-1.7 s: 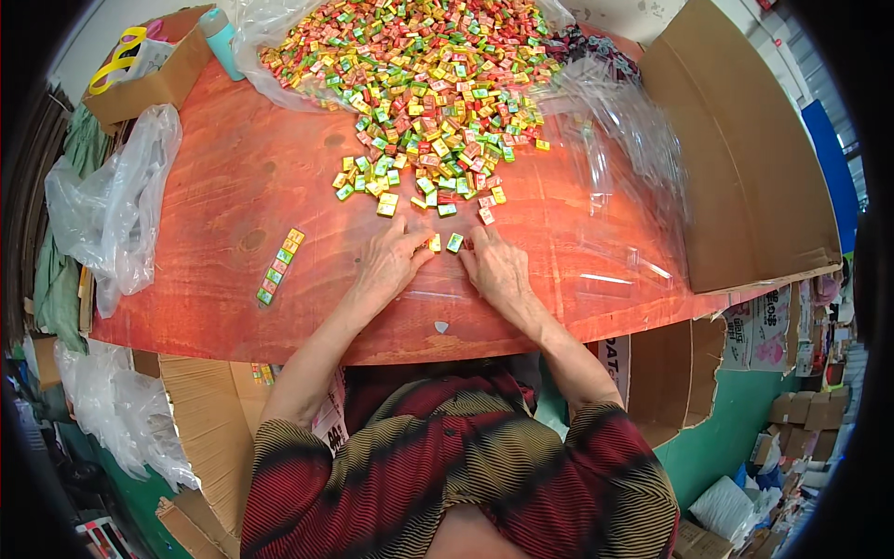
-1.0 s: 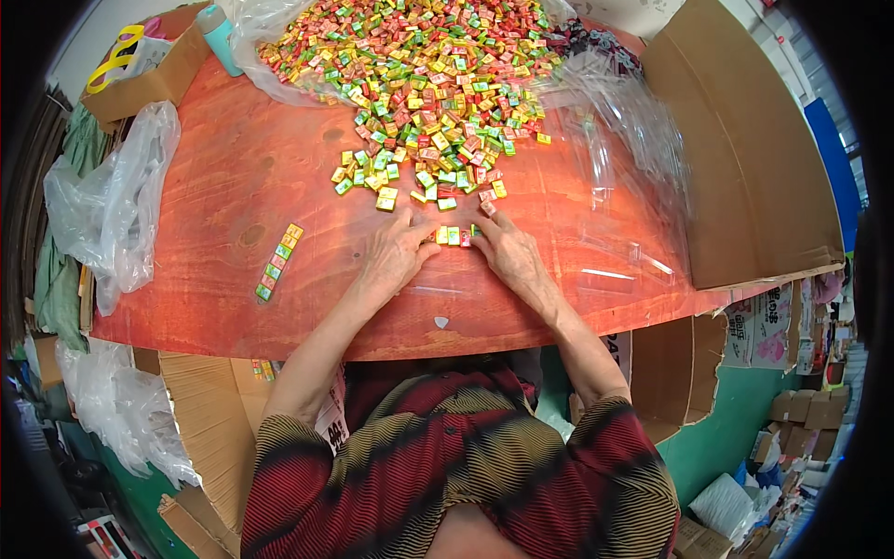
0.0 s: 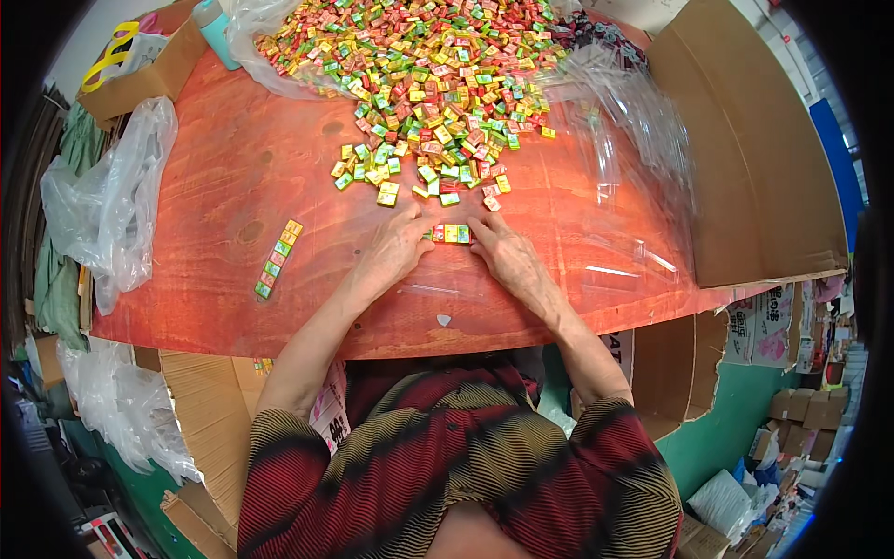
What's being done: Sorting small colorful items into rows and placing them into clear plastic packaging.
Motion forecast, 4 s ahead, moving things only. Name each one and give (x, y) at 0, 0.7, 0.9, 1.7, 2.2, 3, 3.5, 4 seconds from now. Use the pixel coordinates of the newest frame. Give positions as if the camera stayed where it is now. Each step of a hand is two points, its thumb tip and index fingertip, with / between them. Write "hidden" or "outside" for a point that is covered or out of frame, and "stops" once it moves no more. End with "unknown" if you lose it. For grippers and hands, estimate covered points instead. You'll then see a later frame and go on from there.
clear plastic tray: (439, 279) (439, 279) (434, 275) (434, 259) (331, 258) (330, 248) (314, 249) (314, 262)
clear plastic tray: (610, 279) (610, 279) (610, 279) (610, 279) (610, 279) (473, 253) (477, 246) (484, 245)
row of colorful wrapped candies: (450, 233) (441, 279) (437, 275) (434, 259) (330, 256) (333, 245) (314, 249) (314, 262)
left hand: (432, 250)/(441, 219) (426, 295)/(424, 269) (418, 295)/(417, 270) (399, 251)/(403, 231) (397, 292)/(392, 253) (372, 273)/(356, 235) (341, 275)/(297, 229) (329, 277)/(295, 238)
right hand: (476, 251)/(472, 220) (469, 297)/(464, 270) (479, 298)/(470, 273) (477, 280)/(476, 259) (532, 276)/(527, 255) (496, 278)/(492, 250) (496, 263)/(492, 236) (495, 263)/(495, 236)

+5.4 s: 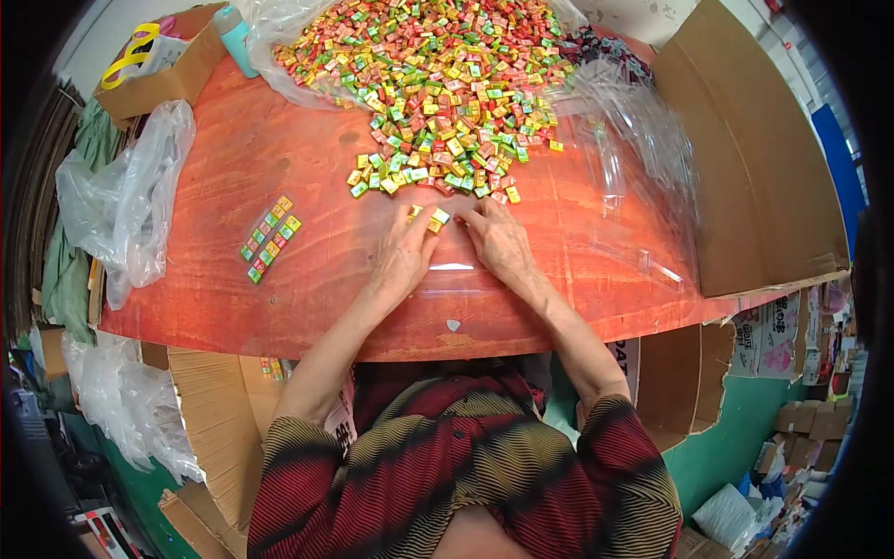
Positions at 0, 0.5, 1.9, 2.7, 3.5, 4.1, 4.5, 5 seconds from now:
row of colorful wrapped candies: (437, 219) (428, 222) (466, 225) (457, 232) (463, 232) (467, 234) (466, 270) (456, 276)
left hand: (435, 242)/(436, 217) (421, 233)/(421, 205) (465, 243)/(462, 216) (446, 251)/(448, 219) (448, 249)/(451, 219) (459, 247)/(462, 222) (459, 279)/(459, 258) (458, 334)/(436, 280)
right hand: (474, 228)/(465, 214) (453, 223)/(441, 209) (491, 234)/(490, 209) (509, 225)/(502, 215) (514, 233)/(515, 220) (488, 250)/(481, 224) (488, 281)/(481, 257) (469, 340)/(490, 277)

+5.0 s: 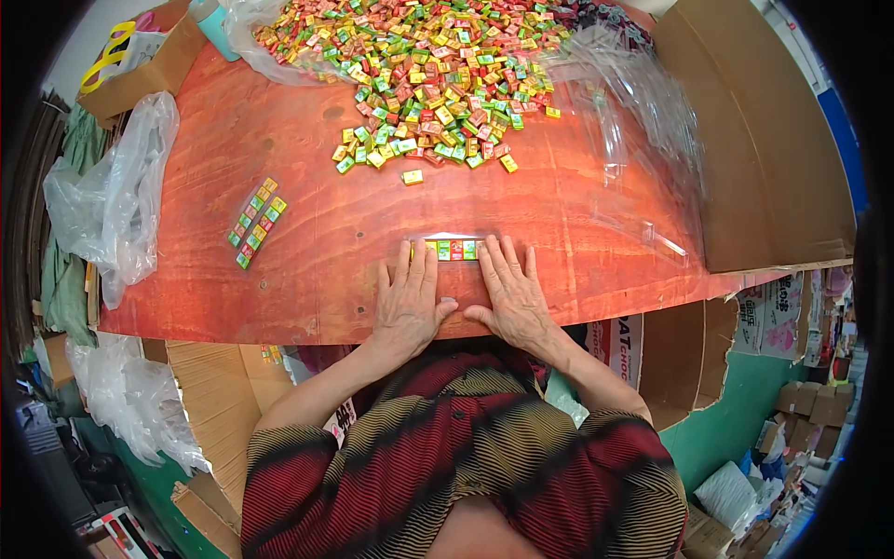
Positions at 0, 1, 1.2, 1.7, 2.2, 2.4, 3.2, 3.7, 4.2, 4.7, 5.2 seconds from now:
clear plastic tray: (451, 249) (317, 238) (310, 235) (305, 243) stops
clear plastic tray: (622, 224) (508, 235) (458, 246) (448, 253) stops
row of colorful wrapped candies: (451, 250) (320, 236) (313, 234) (304, 244) stops
row of colorful wrapped candies: hidden hidden hidden hidden (433, 191) (409, 187) (455, 194) (459, 197) (462, 193) (455, 198) (461, 201)
left hand: (456, 309)/(432, 255) (329, 268)/(308, 236) (325, 259)/(305, 233) (390, 179)/(384, 162) (409, 197)/(403, 181) (411, 196)/(404, 183) (451, 213)/(454, 181) (462, 212)/(466, 187) (467, 207)/(470, 182) (455, 212)/(458, 189) (456, 218)/(458, 192)
right hand: (467, 316)/(488, 250) (505, 259)/(502, 246) (458, 271)/(454, 254) (408, 181)/(400, 167) (470, 197)/(463, 184) (444, 195)/(438, 187) (481, 190)/(480, 177) (509, 174)/(502, 153) (531, 187)/(533, 170) (488, 204)/(480, 189) (514, 204)/(512, 184)

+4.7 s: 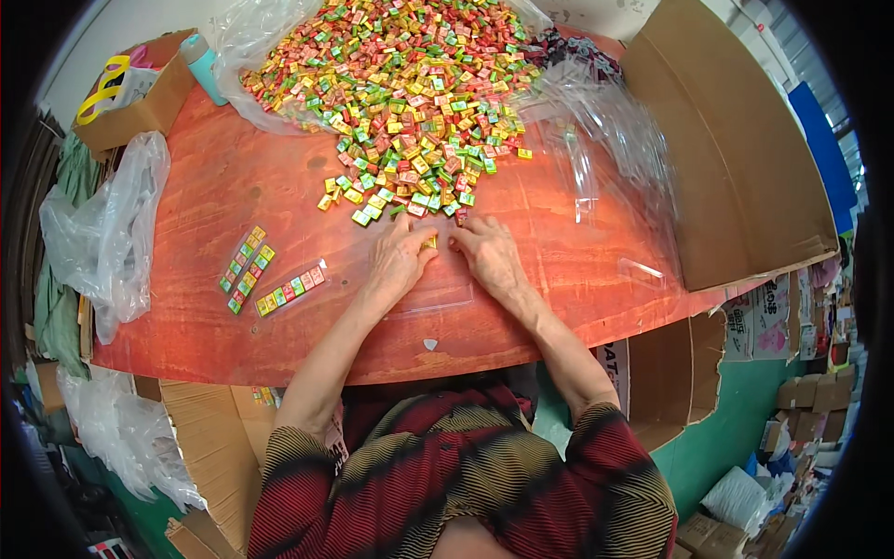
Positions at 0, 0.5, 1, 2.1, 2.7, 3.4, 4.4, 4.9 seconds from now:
clear plastic tray: (429, 296) (429, 296) (429, 296) (429, 296) (429, 296) (426, 304) (413, 312) (412, 316)
row of colorful wrapped candies: (433, 242) (438, 244) (447, 244) (444, 243) (445, 244) (428, 304) (416, 313) (414, 317)
left hand: (433, 255)/(435, 233) (435, 261)/(435, 235) (436, 260)/(436, 234) (430, 263)/(431, 229) (440, 262)/(439, 238) (429, 327)/(418, 298) (432, 345)/(419, 306) (430, 335)/(422, 306)
right hand: (465, 246)/(457, 231) (490, 244)/(487, 225) (478, 218)/(484, 208) (482, 258)/(480, 220) (467, 259)/(457, 231) (468, 319)/(459, 295) (434, 367)/(448, 307) (434, 365)/(448, 310)

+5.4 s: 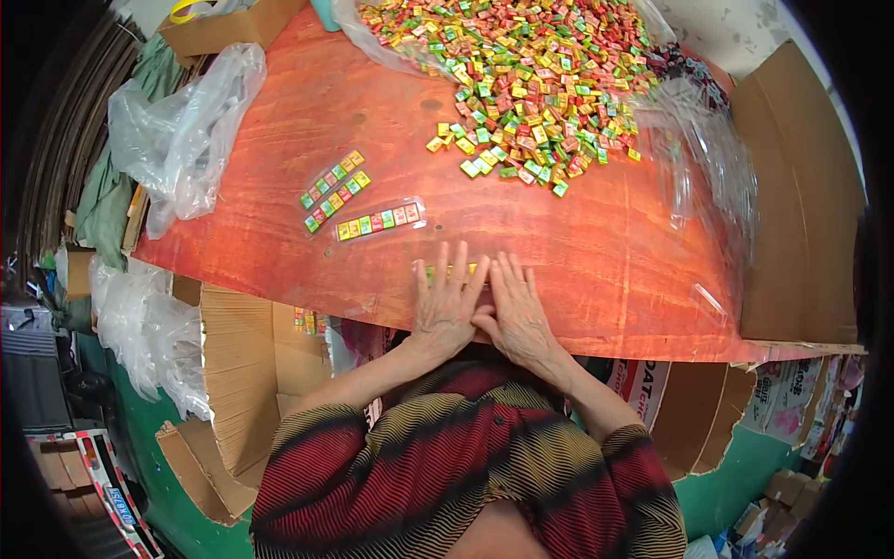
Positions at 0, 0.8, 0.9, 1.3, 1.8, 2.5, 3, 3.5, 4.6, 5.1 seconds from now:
clear plastic tray: (455, 271) (368, 244) (366, 238) (322, 210) (325, 203) stops
clear plastic tray: hidden hidden hidden (684, 192) (675, 177) (648, 188) (653, 210) (570, 282) (497, 232) (486, 256)
clear plastic tray: hidden hidden hidden hidden hidden hidden hidden (556, 285) (512, 234) (537, 241)
clear plastic tray: hidden hidden hidden hidden hidden (638, 173) (621, 163) stops
row of colorful wrapped candies: (455, 270) (372, 241) (371, 235) (329, 210) (325, 203) stops
left hand: (488, 308)/(485, 260) (383, 246)/(354, 204) (375, 237)/(349, 197) (324, 211)/(320, 173) (390, 209)/(389, 169) (502, 269)/(512, 242) (507, 279)/(515, 250) (532, 263)/(536, 251) (497, 258)/(503, 230) (475, 282)/(473, 260)
right hand: (475, 319)/(496, 264) (478, 292)/(481, 244) (485, 294)/(488, 247) (550, 276)/(556, 244) (665, 207)/(686, 196) (664, 188)/(674, 189) (660, 220)/(668, 208) (560, 253)/(551, 247) (533, 248)/(547, 248) (560, 263)/(570, 261)

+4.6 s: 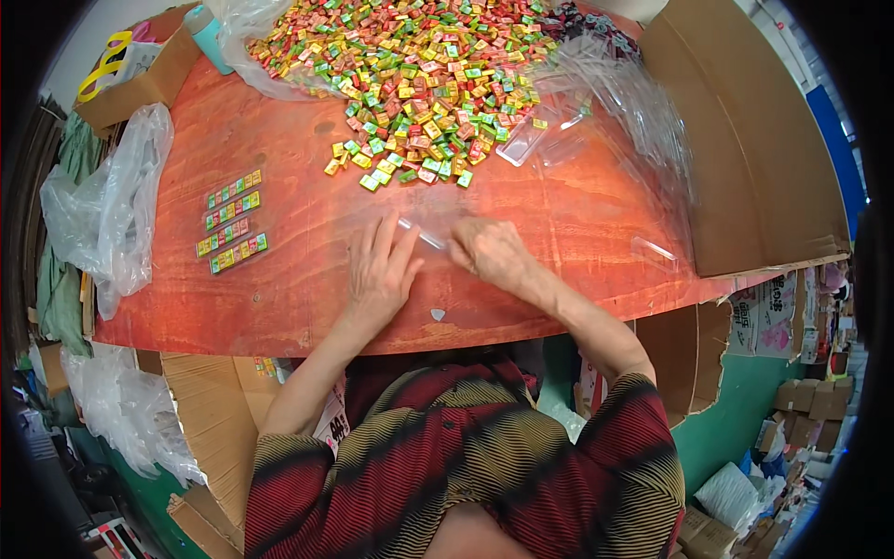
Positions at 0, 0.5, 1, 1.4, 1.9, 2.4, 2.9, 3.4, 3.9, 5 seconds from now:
clear plastic tray: (402, 240) (398, 266) (396, 263) (404, 268) stops
clear plastic tray: (430, 235) (457, 235) (467, 243) (467, 243) (461, 239) (470, 248) stops
clear plastic tray: (563, 147) (563, 147) (535, 174) (549, 201) (550, 217) (562, 235) (562, 235) hidden hidden hidden
clear plastic tray: (525, 137) (525, 137) (525, 137) (525, 137) (525, 137) (579, 152) (621, 176) (585, 193) (586, 196) (568, 212)
left hand: (418, 263)/(417, 233) (404, 291)/(396, 270) (397, 286)/(391, 265) (413, 291)/(408, 269) (469, 279)/(469, 247) (480, 283)/(479, 252) (479, 279)/(478, 245) (427, 296)/(415, 254) stops
right hand: (453, 244)/(467, 240) (484, 252)/(494, 247) (524, 215)/(536, 208) (570, 251)/(566, 247) (544, 242)/(548, 228) (572, 164)/(586, 153) (640, 181)/(655, 158) (593, 200)/(589, 195) (581, 208)/(582, 205) (600, 203)/(600, 187)

